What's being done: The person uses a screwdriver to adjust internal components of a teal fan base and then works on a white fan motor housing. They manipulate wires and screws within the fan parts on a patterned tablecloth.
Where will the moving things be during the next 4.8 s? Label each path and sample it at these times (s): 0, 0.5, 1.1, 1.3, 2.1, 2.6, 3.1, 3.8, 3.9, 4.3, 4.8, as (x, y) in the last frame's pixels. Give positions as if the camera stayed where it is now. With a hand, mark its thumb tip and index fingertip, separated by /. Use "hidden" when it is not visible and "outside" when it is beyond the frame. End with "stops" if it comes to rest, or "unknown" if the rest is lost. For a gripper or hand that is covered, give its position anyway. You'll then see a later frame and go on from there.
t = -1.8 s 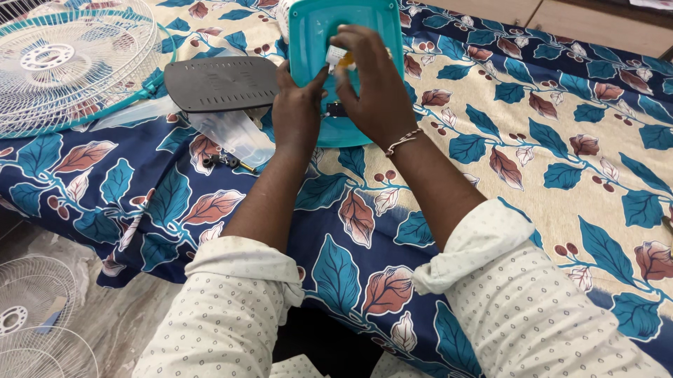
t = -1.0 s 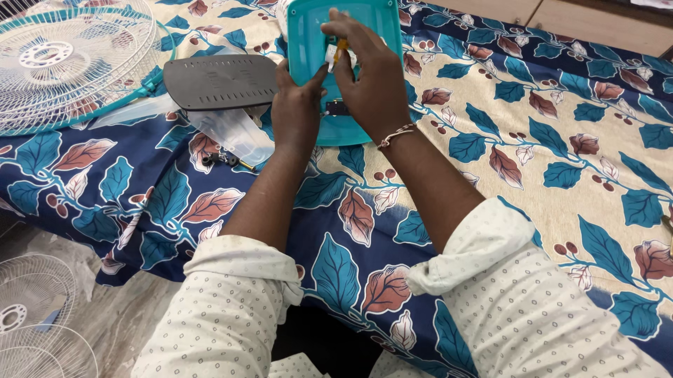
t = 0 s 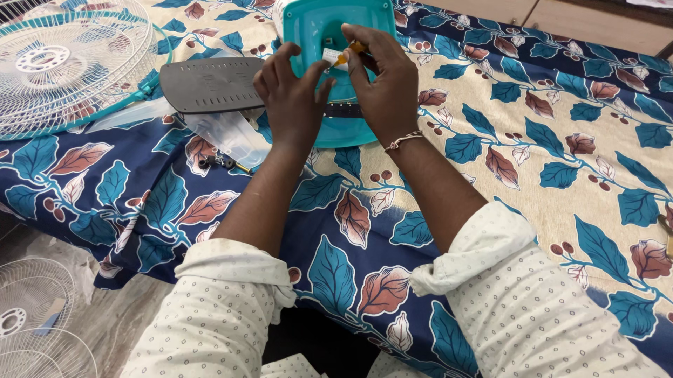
yellow screwdriver: (349, 53) (354, 55) (359, 58) (360, 59) (352, 76) (348, 86) (366, 115) (360, 177) stops
white capacitor: (332, 57) (335, 58) (335, 59) (332, 58) (332, 56) (324, 64) (320, 85) (338, 111) (339, 113) (346, 117) (336, 116)
left hand: (332, 84)/(323, 67) (330, 69)/(325, 68) (326, 68)/(321, 70) (324, 66)/(319, 69) (322, 73)/(318, 72) (322, 86)/(314, 85) (320, 106)/(315, 104) (340, 137)/(330, 133) (341, 139)/(331, 133) (344, 140)/(333, 139) (334, 135)/(329, 132)
right hand: (348, 52)/(345, 26) (353, 57)/(349, 34) (350, 63)/(347, 40) (351, 65)/(348, 42) (344, 82)/(337, 60) (344, 91)/(336, 72) (391, 91)/(385, 79) (339, 117)/(335, 129) (339, 118)/(338, 132) (344, 121)/(348, 137) (351, 127)/(340, 130)

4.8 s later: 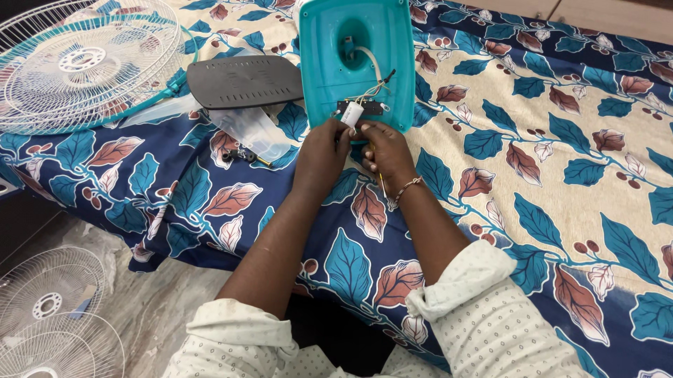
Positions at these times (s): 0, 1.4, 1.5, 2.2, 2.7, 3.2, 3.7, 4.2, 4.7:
teal fan base: (356, 63) (356, 63) (356, 63) (356, 63) (356, 63) (356, 63) (360, 63) (369, 61) (409, 60)
yellow screwdriver: (379, 176) (377, 181) (378, 182) (375, 182) (375, 182) (375, 183) (373, 183) (373, 132) (411, 134)
white capacitor: (351, 114) (354, 123) (355, 124) (352, 123) (352, 123) (352, 123) (351, 122) (355, 106) (397, 98)
left hand: (349, 133)/(344, 131) (278, 147)/(275, 143) (265, 155)/(261, 152) (250, 152)/(248, 148) (248, 156)/(248, 153) (226, 142)/(228, 140) (323, 92)/(302, 74) (332, 110)/(319, 95) (367, 151)/(367, 99)
right hand: (366, 125)/(355, 128) (355, 119)/(356, 139) (356, 120)/(357, 139) (353, 121)/(354, 139) (356, 122)/(356, 137) (358, 122)/(355, 131) (356, 127)/(354, 129) (357, 132)/(361, 111) (396, 117)/(410, 100)

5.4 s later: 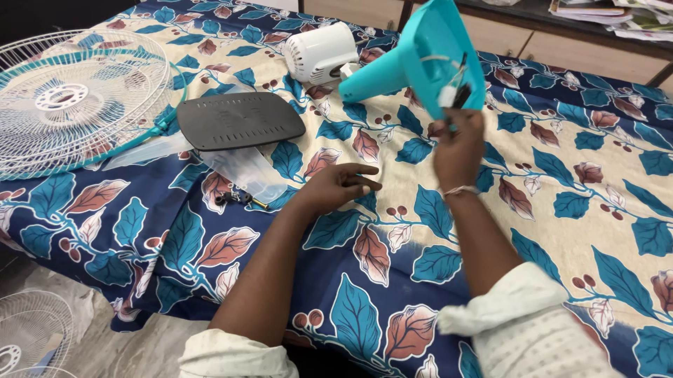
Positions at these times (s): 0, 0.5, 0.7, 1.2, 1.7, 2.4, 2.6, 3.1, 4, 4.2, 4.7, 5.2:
teal fan base: (431, 63) (452, 75) (447, 76) (447, 76) (447, 76) (456, 73) (455, 70) (462, 59) (502, 56) (501, 49) (502, 45) (492, 42)
yellow screwdriver: hidden hidden hidden (400, 136) (416, 119) (412, 141) (409, 141) (411, 133) (442, 104) (444, 101) (447, 112) (450, 120)
white fan motor housing: (321, 54) (321, 54) (321, 54) (321, 54) (321, 54) (321, 54) (340, 35) (326, 43) (328, 50) (323, 56) (323, 72) (353, 78)
left hand: (365, 193)/(375, 173) (368, 191)/(375, 175) (368, 190)/(374, 175) (366, 189)/(373, 176) (359, 184)/(367, 176) (350, 86)/(353, 70) (343, 50)/(328, 21) (336, 64)/(305, 40) (347, 65)/(300, 50) (348, 85)/(303, 69) (349, 102)/(300, 79) (361, 104)/(329, 57)
right hand: (441, 122)/(445, 112) (482, 129)/(485, 119) (466, 134)/(474, 121) (378, 118)/(385, 111) (421, 79)/(420, 78) (412, 89)/(415, 86) (408, 90)/(412, 86) (414, 79)/(419, 76) (480, 62)/(455, 67) (486, 63)/(453, 70) (480, 61)/(453, 74) (480, 66)/(458, 81)

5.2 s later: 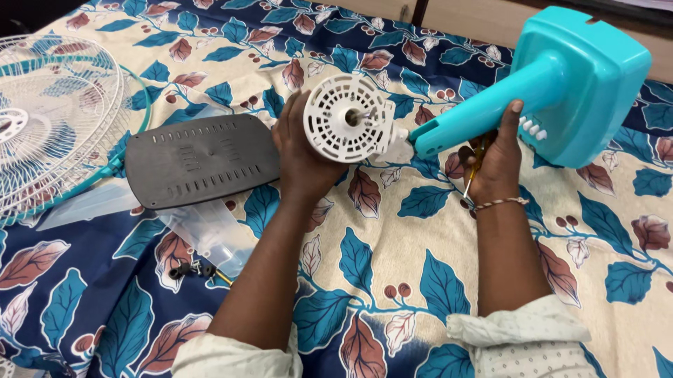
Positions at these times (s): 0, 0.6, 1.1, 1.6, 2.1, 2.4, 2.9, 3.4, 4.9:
teal fan base: (549, 86) (559, 105) stops
yellow screwdriver: (473, 168) (426, 196) (377, 66) (366, 71) (399, 39) (366, 25) (350, 31) (347, 38) (335, 47)
white fan motor housing: (345, 120) (331, 101) (337, 96) (334, 100) (338, 107) (336, 113) (337, 112) (337, 111) (332, 111)
left hand: (357, 149)/(313, 93) (357, 138)/(298, 85) (353, 141)/(296, 90) (312, 51)/(315, 55) (319, 65)/(319, 65) (320, 73)/(322, 72) (322, 65)/(324, 66) (322, 69)/(323, 69) (321, 71)/(321, 70)
right hand: (522, 106)/(488, 116) (466, 125)/(472, 129) (362, 62)/(369, 25) (348, 70)/(365, 29) outside outside/(369, 27) outside/(349, 34) outside/(349, 42) (322, 37)/outside

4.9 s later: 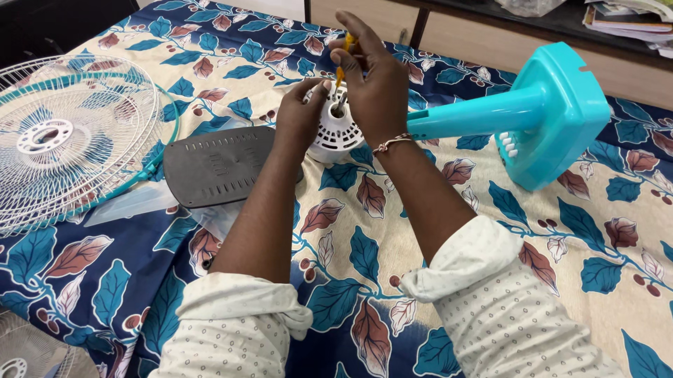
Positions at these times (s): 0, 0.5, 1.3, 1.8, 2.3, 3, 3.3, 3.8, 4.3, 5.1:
yellow screwdriver: (343, 63) (349, 61) (339, 60) (336, 58) (347, 65) (325, 69) (333, 56) (327, 65) (353, 64) (349, 62)
right hand: (332, 55)/(342, 14) (342, 47)/(341, 20) (330, 48)/(330, 27) (322, 56)/(334, 32) (344, 58)/(343, 28) (322, 65)/(309, 30) (320, 60)/(321, 25) (324, 62)/(309, 31) (324, 70)/(351, 29) (335, 65)/(339, 35)

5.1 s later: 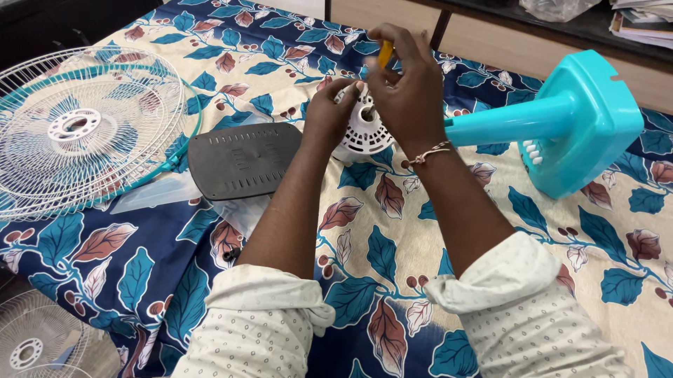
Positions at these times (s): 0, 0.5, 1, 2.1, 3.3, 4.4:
right hand: (366, 62)/(373, 33) (368, 58)/(372, 24) (356, 63)/(361, 28) (366, 61)/(382, 41) (384, 64)/(395, 23) (379, 59)/(384, 31)

